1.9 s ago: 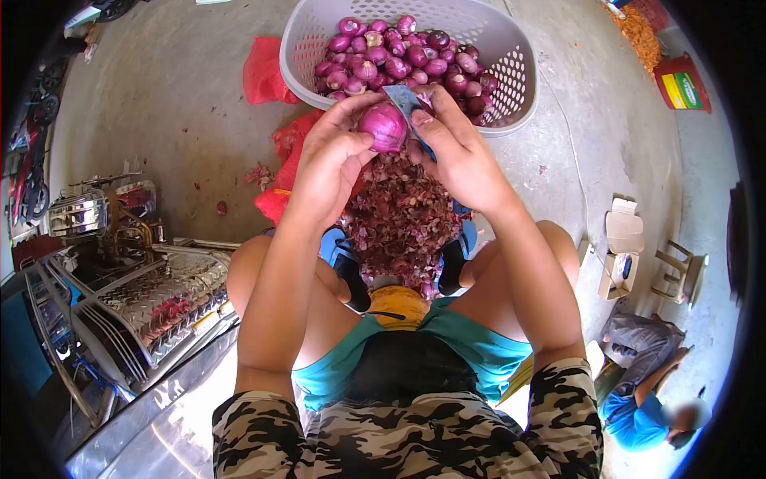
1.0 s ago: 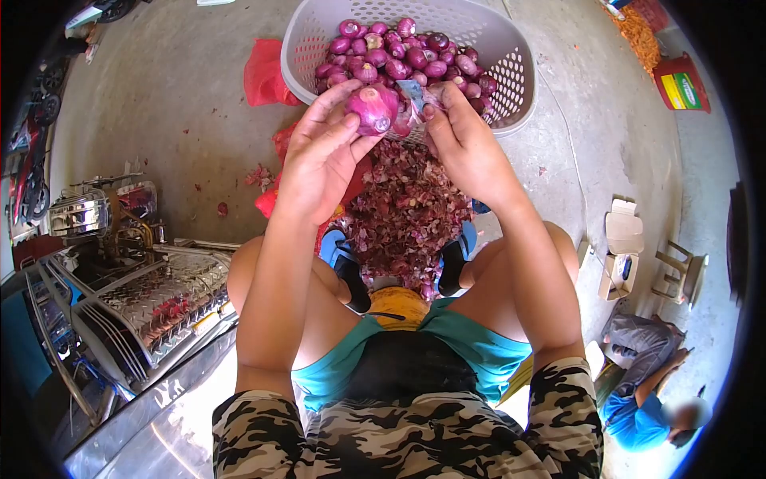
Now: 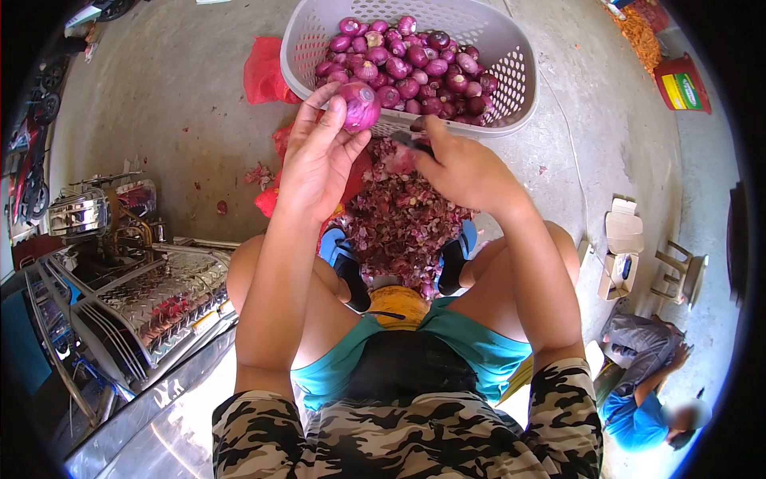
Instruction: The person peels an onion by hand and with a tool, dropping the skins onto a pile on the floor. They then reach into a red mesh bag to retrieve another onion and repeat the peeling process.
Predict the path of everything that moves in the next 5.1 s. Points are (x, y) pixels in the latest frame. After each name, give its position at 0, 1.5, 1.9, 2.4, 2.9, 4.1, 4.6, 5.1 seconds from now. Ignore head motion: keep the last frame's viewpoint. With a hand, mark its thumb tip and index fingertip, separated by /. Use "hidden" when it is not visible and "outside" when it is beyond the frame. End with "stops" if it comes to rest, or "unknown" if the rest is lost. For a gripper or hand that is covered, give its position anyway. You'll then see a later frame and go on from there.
peeled purple onion: (357, 107) (361, 108) (345, 99) (360, 94) (325, 48) stops
blue-handled knife: (416, 144) (423, 126) (425, 137) (430, 137) (429, 137) (415, 160) (411, 162) (406, 169)
red mesh bag with yellow band: (314, 182) (314, 182) (314, 182) (314, 182) (314, 182) (305, 157) (315, 162) (316, 163)
left hand: (333, 101)/(336, 86) (342, 109)/(338, 86) (319, 92)/(329, 85) (343, 83)/(343, 78) (269, 84)/(289, 63) (306, 164)/(322, 162) (320, 152)/(331, 152) (328, 152)/(335, 152)
right hand: (419, 152)/(434, 129) (403, 135)/(413, 140) (432, 152)/(443, 132) (442, 164)/(447, 138) (439, 156)/(441, 136) (434, 178)/(430, 155) (426, 176)/(427, 156) (417, 185)/(421, 163)

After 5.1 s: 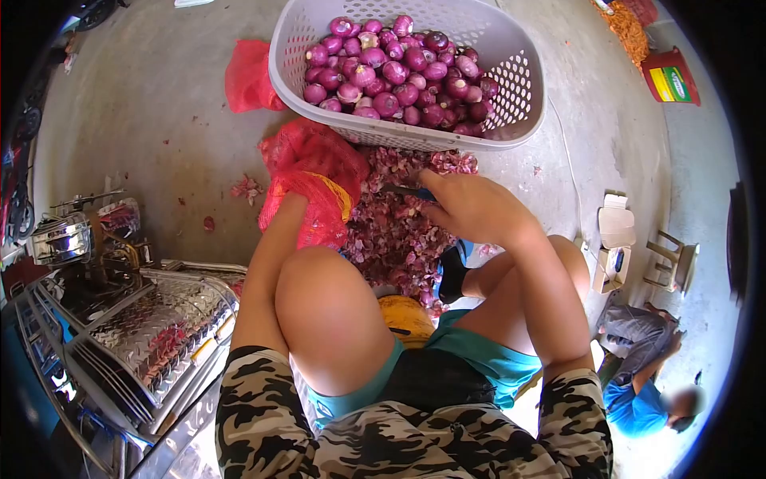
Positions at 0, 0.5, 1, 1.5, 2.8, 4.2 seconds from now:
dark red onion: hidden hidden (222, 253) (407, 125) (400, 119) (388, 127)
blue-handled knife: (418, 193) (421, 190) (440, 174) (485, 139) (426, 112) (442, 155)
red mesh bag with yellow band: (311, 182) (313, 186) (329, 259) stops
left hand: (324, 169)/(329, 168) (329, 218)/(326, 213) (210, 245)/(214, 220) (393, 130)/(392, 76) (411, 143)/(378, 81) (392, 133)/(379, 100)
right hand: (431, 211)/(433, 186) (436, 209)/(434, 182) (445, 188)/(455, 171) (449, 194)/(446, 141) (431, 128)/(418, 161) (415, 170)/(451, 161)

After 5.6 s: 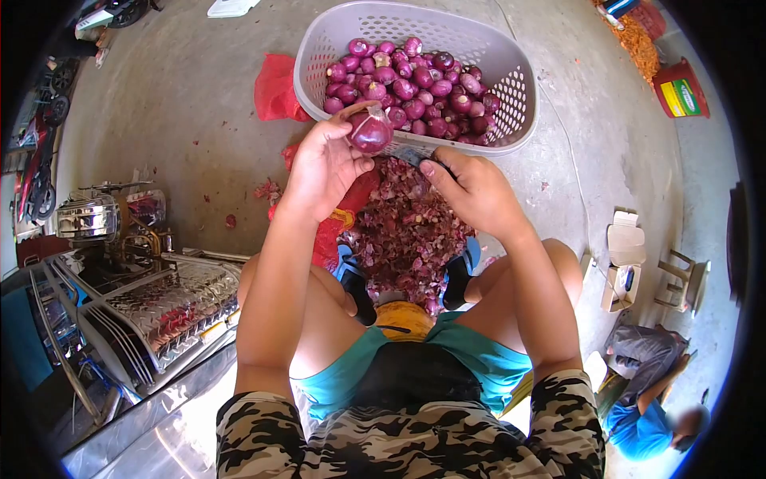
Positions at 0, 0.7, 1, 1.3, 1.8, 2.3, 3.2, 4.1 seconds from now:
dark red onion: (370, 131) (386, 145) (387, 157) (391, 162) (385, 134) (388, 131) (388, 142) (390, 134)
blue-handled knife: (431, 163) (438, 138) (440, 136) (430, 147) (431, 134) (420, 138) (413, 133) (426, 140)
left hand: (346, 123)/(371, 106) (385, 158)/(379, 111) (384, 174)/(386, 115) (384, 179)/(387, 110) (392, 146)/(382, 110) (386, 140)/(379, 104) (366, 132)/(385, 115) (367, 125)/(384, 111)
right hand: (427, 167)/(439, 173) (441, 147)/(450, 145) (442, 145)/(445, 141) (437, 154)/(445, 152) (431, 152)/(436, 143) (420, 151)/(424, 110) (413, 148)/(404, 123) (429, 128)/(409, 108)

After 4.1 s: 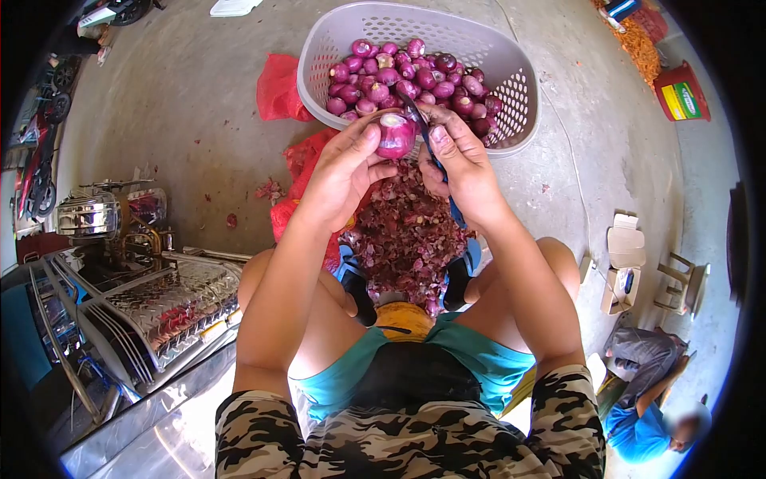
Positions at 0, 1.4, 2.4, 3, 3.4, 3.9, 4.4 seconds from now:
dark red onion: (394, 135) (372, 120) (362, 112) (394, 132) (399, 129) (378, 120) (383, 119)
blue-handled knife: (430, 141) (429, 144) (421, 164) (443, 137) (430, 148) (428, 127) (420, 130)
left hand: (371, 126)/(389, 112) (342, 116)/(369, 96) (322, 107)/(361, 95) (363, 118)/(387, 100) (368, 121)/(389, 102) (370, 121)/(360, 95) (389, 131)/(369, 93)
right hand: (433, 129)/(413, 109) (432, 146)/(422, 126) (426, 159)/(415, 161) (424, 147)/(437, 137) (411, 161)/(431, 154) (430, 147)/(438, 142) (427, 149)/(435, 147)

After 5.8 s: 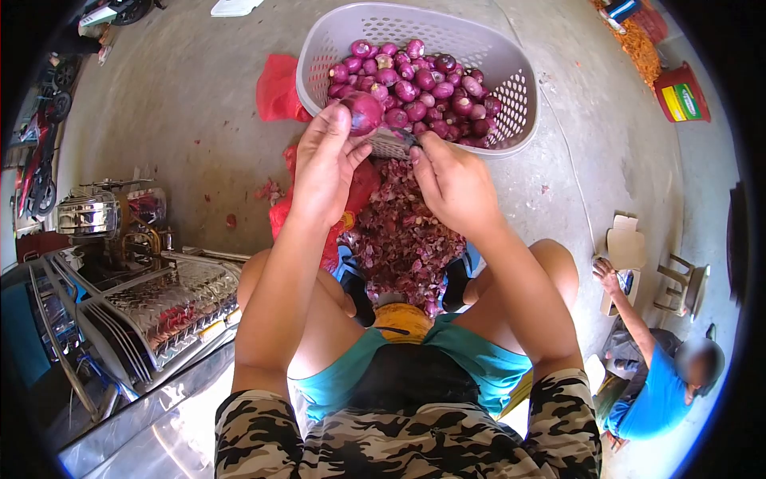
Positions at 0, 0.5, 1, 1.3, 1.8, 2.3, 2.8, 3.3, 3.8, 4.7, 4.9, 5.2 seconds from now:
dark red onion: (360, 114) (376, 124) (382, 127) (384, 125) (383, 126) (373, 121) (379, 122) (393, 154) (396, 172) (397, 168) (390, 164) (385, 159)
blue-handled knife: (410, 140) (412, 130) (413, 129) (421, 121) (416, 129) (430, 129) (424, 131) (445, 136) (450, 142) (434, 148) (427, 147) (424, 153)
left hand: (331, 109)/(352, 105) (364, 120)/(363, 112) (384, 130)/(371, 107) (386, 137)/(372, 103) (383, 144)/(371, 95) (377, 144)/(356, 91) (376, 150)/(360, 92) (380, 179)/(391, 122) (378, 192)/(398, 143) (383, 196)/(396, 134) (375, 195)/(384, 129) (369, 189)/(377, 122)
right hand: (416, 158)/(426, 154) (415, 149)/(429, 151) (415, 147)/(427, 148) (424, 139)/(433, 141) (415, 145)/(423, 150) (428, 149)/(425, 146) (422, 147)/(425, 149) (457, 145)/(441, 131) (462, 146)/(441, 138) (444, 150)/(437, 144) (430, 159)/(423, 151) (420, 159)/(406, 154)

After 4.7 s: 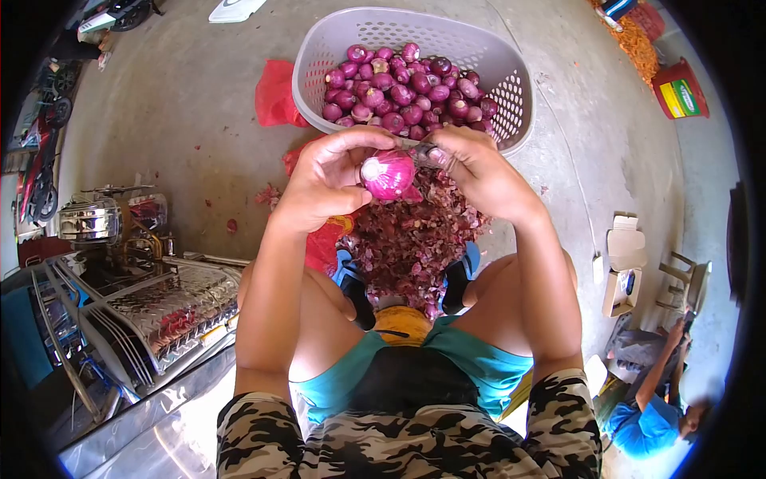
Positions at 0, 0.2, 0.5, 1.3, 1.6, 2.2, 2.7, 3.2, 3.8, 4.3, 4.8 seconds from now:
dark red onion: (388, 174) (380, 170) (375, 165) (361, 144) (365, 141) (365, 145) (372, 146) (370, 142) (369, 146) (383, 152) (360, 137)
blue-handled knife: (426, 152) (418, 152) (415, 157) (430, 129) (419, 144) (415, 157) (420, 152) (413, 154) (415, 150) (426, 138) (427, 146)
left hand: (374, 202)/(386, 140) (365, 200)/(374, 135) (359, 195)/(367, 128) (358, 172)/(348, 113) (362, 166)/(362, 115) (360, 166)/(368, 121) (365, 169)/(375, 124) (365, 167)/(366, 115) (362, 167)/(369, 121) (378, 175)/(380, 126) (336, 156)/(342, 105)
right hand: (436, 154)/(429, 148) (422, 163)/(415, 155) (411, 164)/(398, 159) (434, 148)/(431, 133) (417, 155)/(431, 136) (411, 169)/(426, 151) (417, 165)/(434, 147) (421, 143)/(407, 136) (415, 160)/(423, 144) (432, 132)/(418, 130) (432, 141)/(419, 136)

